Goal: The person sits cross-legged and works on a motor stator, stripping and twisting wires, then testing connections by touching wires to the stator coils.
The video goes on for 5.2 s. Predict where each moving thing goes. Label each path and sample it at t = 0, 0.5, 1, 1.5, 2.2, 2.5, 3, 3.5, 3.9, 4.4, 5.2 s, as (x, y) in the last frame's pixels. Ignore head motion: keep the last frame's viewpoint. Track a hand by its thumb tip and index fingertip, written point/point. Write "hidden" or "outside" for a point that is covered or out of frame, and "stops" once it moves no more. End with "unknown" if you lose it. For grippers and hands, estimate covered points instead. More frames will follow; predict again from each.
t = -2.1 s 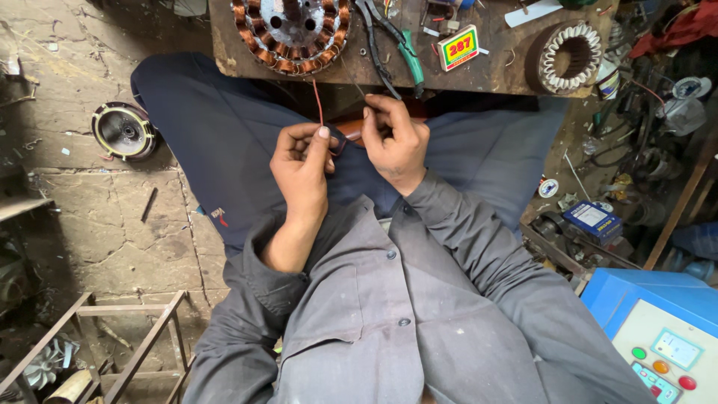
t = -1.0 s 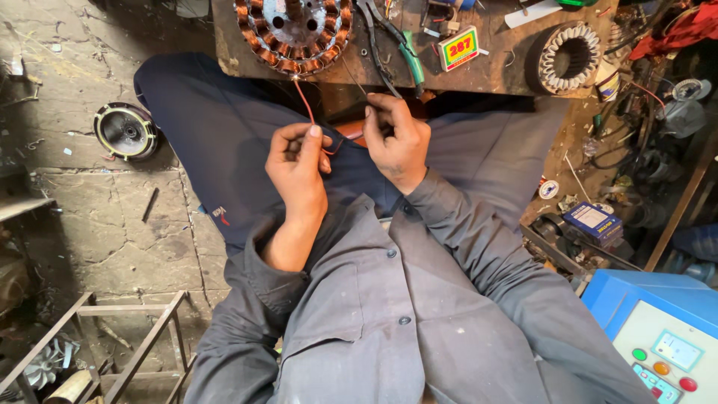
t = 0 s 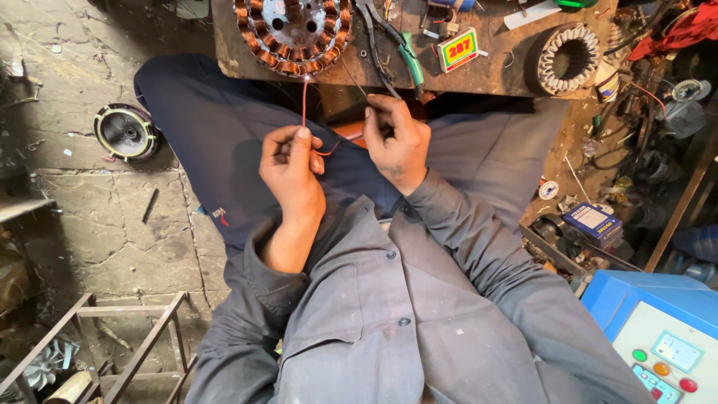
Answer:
red and black test wire pair: (338, 143) (335, 140) (343, 138) (340, 142) (338, 140) (344, 138) (339, 141) (338, 139) (337, 138) (340, 141) (439, 100)
left hand: (303, 131)/(300, 132) (291, 131)/(289, 132) (324, 130)/(319, 130) (309, 130)/(307, 130) (303, 127)/(301, 126) (322, 130)/(318, 128) (300, 130)/(298, 131) (293, 130)/(292, 133) (294, 129)/(293, 130) (293, 129)/(292, 130) (433, 113)/(426, 106)
right hand: (368, 109)/(373, 98) (368, 109)/(373, 97) (368, 109)/(373, 98) (368, 108)/(373, 97) (368, 109)/(372, 97) (367, 108)/(373, 97) (368, 110)/(374, 97) (373, 108)/(381, 97) (375, 105)/(384, 94) (382, 106)/(392, 94) (439, 117)/(436, 109)

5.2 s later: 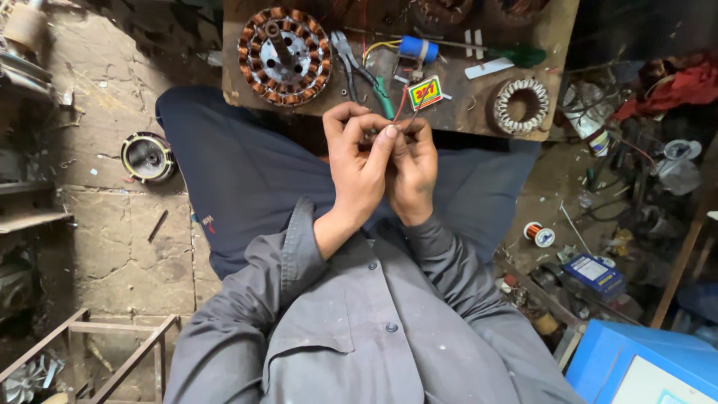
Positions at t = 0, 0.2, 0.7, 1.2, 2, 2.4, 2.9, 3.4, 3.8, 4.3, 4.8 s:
copper-wound fan stator: (285, 57) (285, 57) (286, 51) (289, 49) (282, 87) (284, 75) (301, 52) (263, 40) (264, 47) (267, 51) (293, 65)
red and black test wire pair: (398, 121) (397, 130) (404, 130) (402, 142) (398, 138) (402, 136) stops
left hand: (391, 130)/(386, 125) (375, 136)/(368, 126) (310, 39)/outside (303, 27)/(285, 7) (253, 48)/(283, 19) (242, 51)/(276, 16) (262, 53)/(297, 22) (237, 48)/(274, 14) (232, 50)/(279, 16) (239, 50)/(286, 22) (256, 50)/(302, 26)
right hand: (400, 136)/(399, 130) (405, 135)/(408, 131) (417, 131)/(419, 127) (410, 144)/(411, 142) (406, 142)/(407, 140) (411, 139)/(412, 136) (409, 140)/(410, 138) stops

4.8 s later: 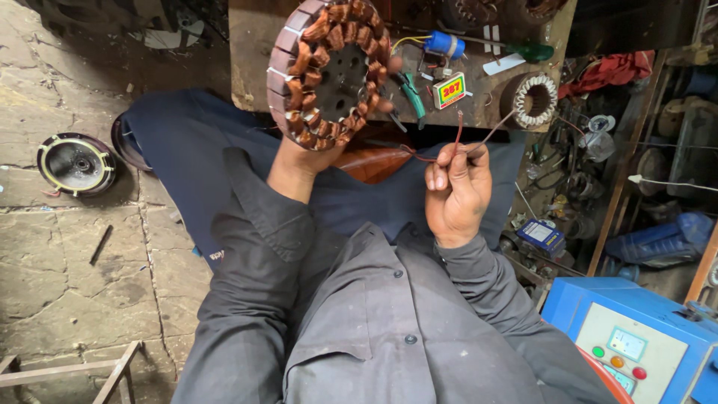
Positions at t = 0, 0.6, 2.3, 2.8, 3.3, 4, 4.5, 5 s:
copper-wound fan stator: (331, 73) (312, 60) (306, 65) (316, 65) (311, 61) (305, 56) (311, 55) (314, 48)
red and black test wire pair: (455, 151) (458, 150) (457, 156) (470, 154) (474, 154) (479, 152) (482, 150) (478, 156)
left hand: (310, 63)/(353, 32) (324, 66)/outside (262, 35)/(272, 42) (329, 89)/(300, 46) unknown
right hand: (464, 155)/(462, 154) (467, 156)/(468, 154) (470, 160)/(469, 155) (480, 159)/(480, 153) (483, 160)/(482, 156) stops

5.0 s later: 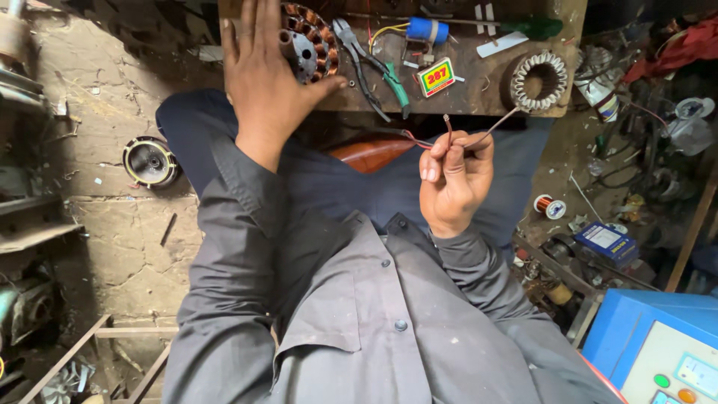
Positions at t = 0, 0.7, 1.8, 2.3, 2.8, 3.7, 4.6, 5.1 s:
red and black test wire pair: (451, 144) (460, 139) (461, 137) (457, 141) (465, 139) (472, 138) (462, 140) (461, 142)
left hand: (341, 79)/outside (330, 57)/(258, 7) unknown
right hand: (460, 147)/(462, 143) (467, 141)/(469, 139) (469, 140)/(471, 139) (464, 146)/(467, 143) (472, 142)/(473, 142) (481, 145)/(483, 142) (474, 147)/(476, 144) (474, 146)/(477, 143)

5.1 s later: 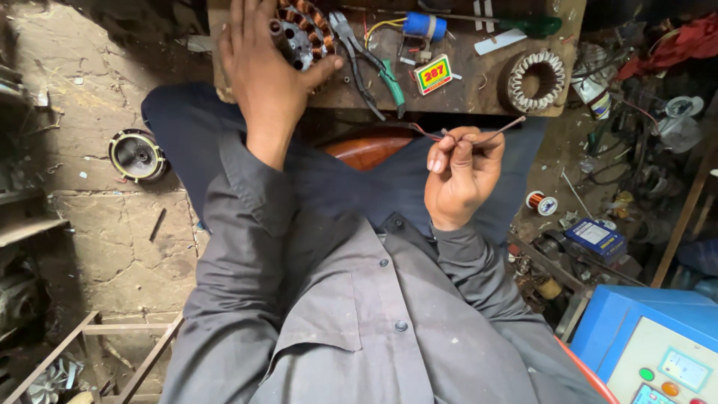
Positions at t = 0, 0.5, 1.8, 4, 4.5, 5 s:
left hand: (335, 60)/outside (297, 31)/outside (288, 23)/(267, 13) unknown
right hand: (468, 143)/(471, 140) (466, 139)/(467, 141) (464, 134)/(466, 135) (462, 131)/(465, 133) stops

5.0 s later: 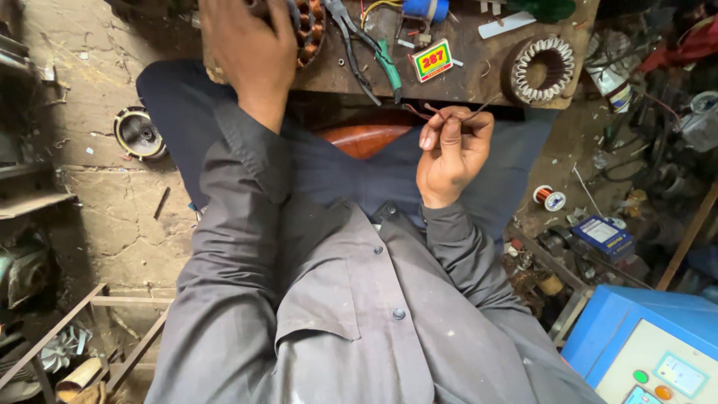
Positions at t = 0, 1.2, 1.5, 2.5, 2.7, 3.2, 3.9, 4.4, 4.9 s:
copper-wound fan stator: (276, 25) (282, 23) (284, 23) (275, 50) stops
red and black test wire pair: (444, 118) (438, 112) (437, 113) (419, 118) (419, 117) (418, 115) (418, 118) (359, 134) (316, 139)
right hand: (453, 121)/(457, 124) (447, 115)/(454, 116) (445, 115)/(453, 115) (430, 122)/(438, 125) (429, 123)/(438, 125) (428, 120)/(436, 122) (428, 122)/(435, 123) (373, 134)/(384, 131) (325, 145)/(335, 137)

